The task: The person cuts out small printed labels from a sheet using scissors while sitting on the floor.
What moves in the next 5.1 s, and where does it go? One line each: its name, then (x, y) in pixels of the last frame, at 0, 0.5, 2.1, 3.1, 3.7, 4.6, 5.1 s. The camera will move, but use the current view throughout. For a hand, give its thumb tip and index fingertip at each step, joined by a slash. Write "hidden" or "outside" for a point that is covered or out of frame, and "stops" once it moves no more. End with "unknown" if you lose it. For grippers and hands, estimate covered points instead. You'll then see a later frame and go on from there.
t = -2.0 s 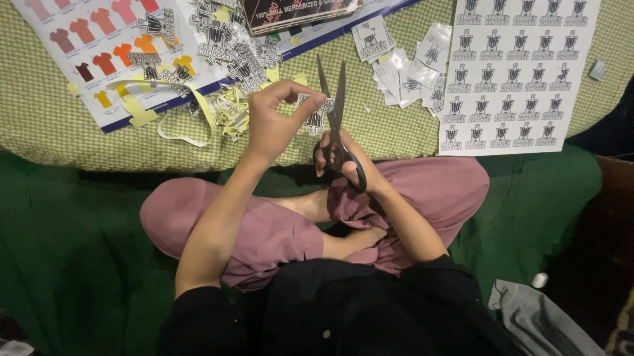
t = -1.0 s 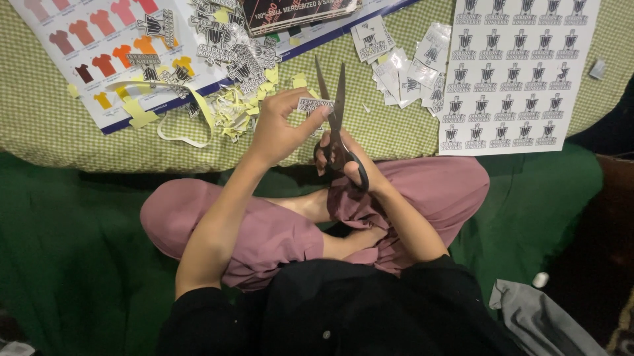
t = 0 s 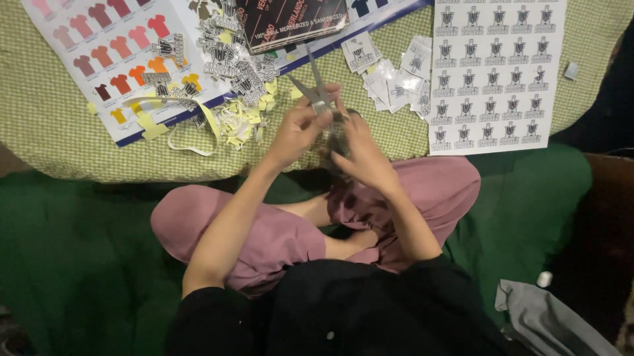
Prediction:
black-handled scissors: (328, 109) (307, 94) (307, 90) (371, 96) (342, 119) (333, 124) (335, 124)
small black-and-white printed label: (323, 105) (307, 81) (301, 73) (317, 115) (305, 101) (310, 110) (314, 113)
left hand: (330, 112)/(342, 106) (307, 80)/(319, 75) (301, 75)/(317, 74) (326, 118)/(321, 117) (312, 93)/(313, 108) (316, 107)/(313, 119) (321, 111)/(317, 119)
right hand: (320, 149)/(333, 101) (401, 250)/(399, 239) (330, 141)/(336, 98) (342, 122)/(355, 97) (348, 152)/(325, 121) (355, 162)/(317, 139) (354, 164)/(317, 137)

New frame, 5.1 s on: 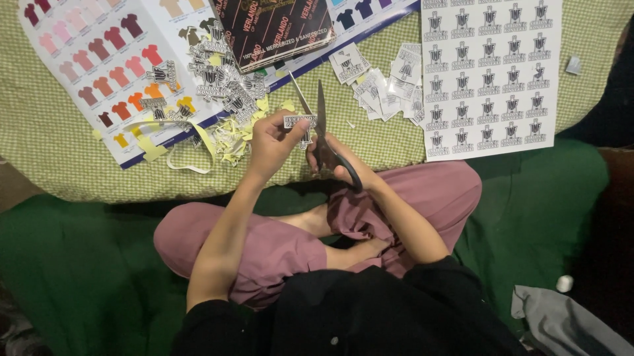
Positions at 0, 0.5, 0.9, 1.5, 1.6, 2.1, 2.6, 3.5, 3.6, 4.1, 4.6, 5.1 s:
left hand: (307, 124)/(305, 132) (305, 129)/(301, 135) (314, 130)/(313, 133) (309, 128)/(307, 136) (309, 128)/(308, 137) (309, 130)/(307, 137) (309, 128)/(307, 136) (303, 128)/(301, 137) (304, 128)/(302, 137) (311, 126)/(309, 133) (311, 127)/(308, 135) (294, 117)/(295, 129)

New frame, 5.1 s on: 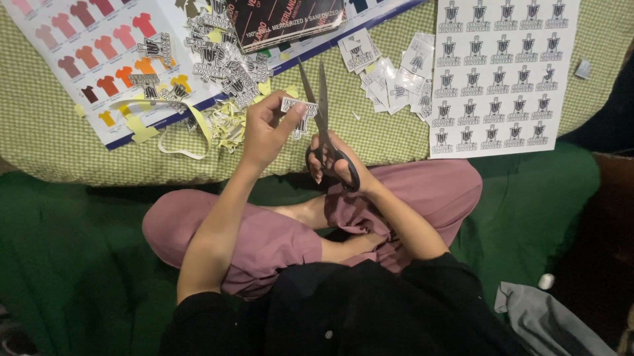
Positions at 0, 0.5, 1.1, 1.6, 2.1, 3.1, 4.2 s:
small black-and-white printed label: (299, 113) (305, 116) (309, 115) (313, 104) (311, 107) (300, 105) (306, 106)
left hand: (302, 106)/(301, 118) (315, 108)/(315, 123) (321, 110)/(321, 124) (319, 108)/(317, 122) (320, 110)/(316, 123) (310, 103)/(314, 121) (318, 111)/(312, 119)
right hand: (348, 163)/(311, 145) (351, 163)/(312, 139) (349, 167)/(310, 141) (357, 156)/(316, 132) (358, 156)/(319, 137) (349, 165)/(313, 146) (359, 168)/(315, 148)

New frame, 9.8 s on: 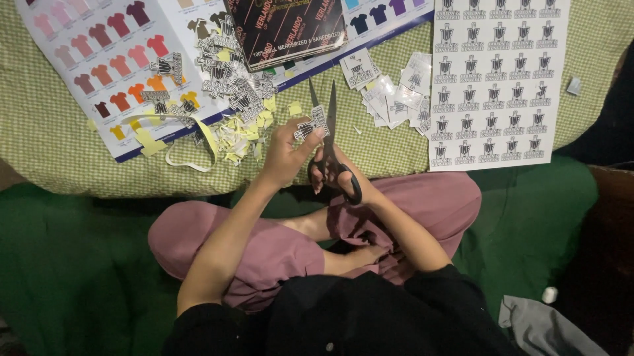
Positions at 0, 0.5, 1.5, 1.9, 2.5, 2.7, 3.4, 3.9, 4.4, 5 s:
small black-and-white printed label: (312, 125) (307, 120) (312, 127) (307, 129) (317, 131) (319, 133) (322, 137) (316, 134) (317, 124) (321, 125)
left hand: (325, 134)/(320, 148) (302, 122)/(308, 140) (314, 125)/(307, 143) (310, 127)/(298, 145) (322, 133)/(315, 142) (324, 134)/(317, 147) (327, 139)/(321, 148) (317, 133)/(318, 142) (320, 125)/(319, 132) (324, 126)/(322, 133)
right hand: (353, 175)/(313, 159) (349, 179)/(314, 159) (350, 182)/(313, 162) (349, 186)/(314, 167) (350, 186)/(314, 148) (347, 176)/(316, 148) (345, 174)/(314, 150) (341, 179)/(316, 140) (343, 180)/(316, 138) (346, 176)/(320, 128)

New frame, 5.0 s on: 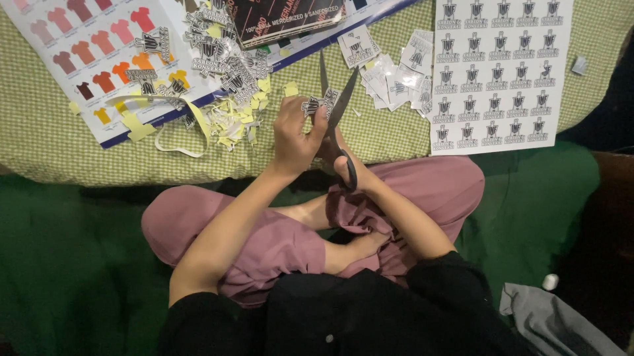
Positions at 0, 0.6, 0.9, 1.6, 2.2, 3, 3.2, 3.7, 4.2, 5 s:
small black-and-white printed label: (321, 104) (321, 104) (321, 104) (322, 106) (321, 107) (314, 111) stops
left hand: (324, 105)/(322, 113) (326, 105)/(319, 117) (325, 104)/(315, 120) (332, 105)/(323, 116) (329, 107)/(319, 122) (324, 108)/(310, 126) (322, 109)/(308, 128) (321, 106)/(308, 129) (321, 116)/(317, 117) (321, 118)/(316, 118)
right hand: (347, 159)/(320, 110) (345, 162)/(319, 111) (347, 159)/(321, 115) (346, 156)/(315, 115) (345, 156)/(318, 112) (341, 157)/(306, 124) (339, 167)/(309, 120) (345, 166)/(306, 126) (347, 157)/(308, 118) (350, 157)/(303, 133)

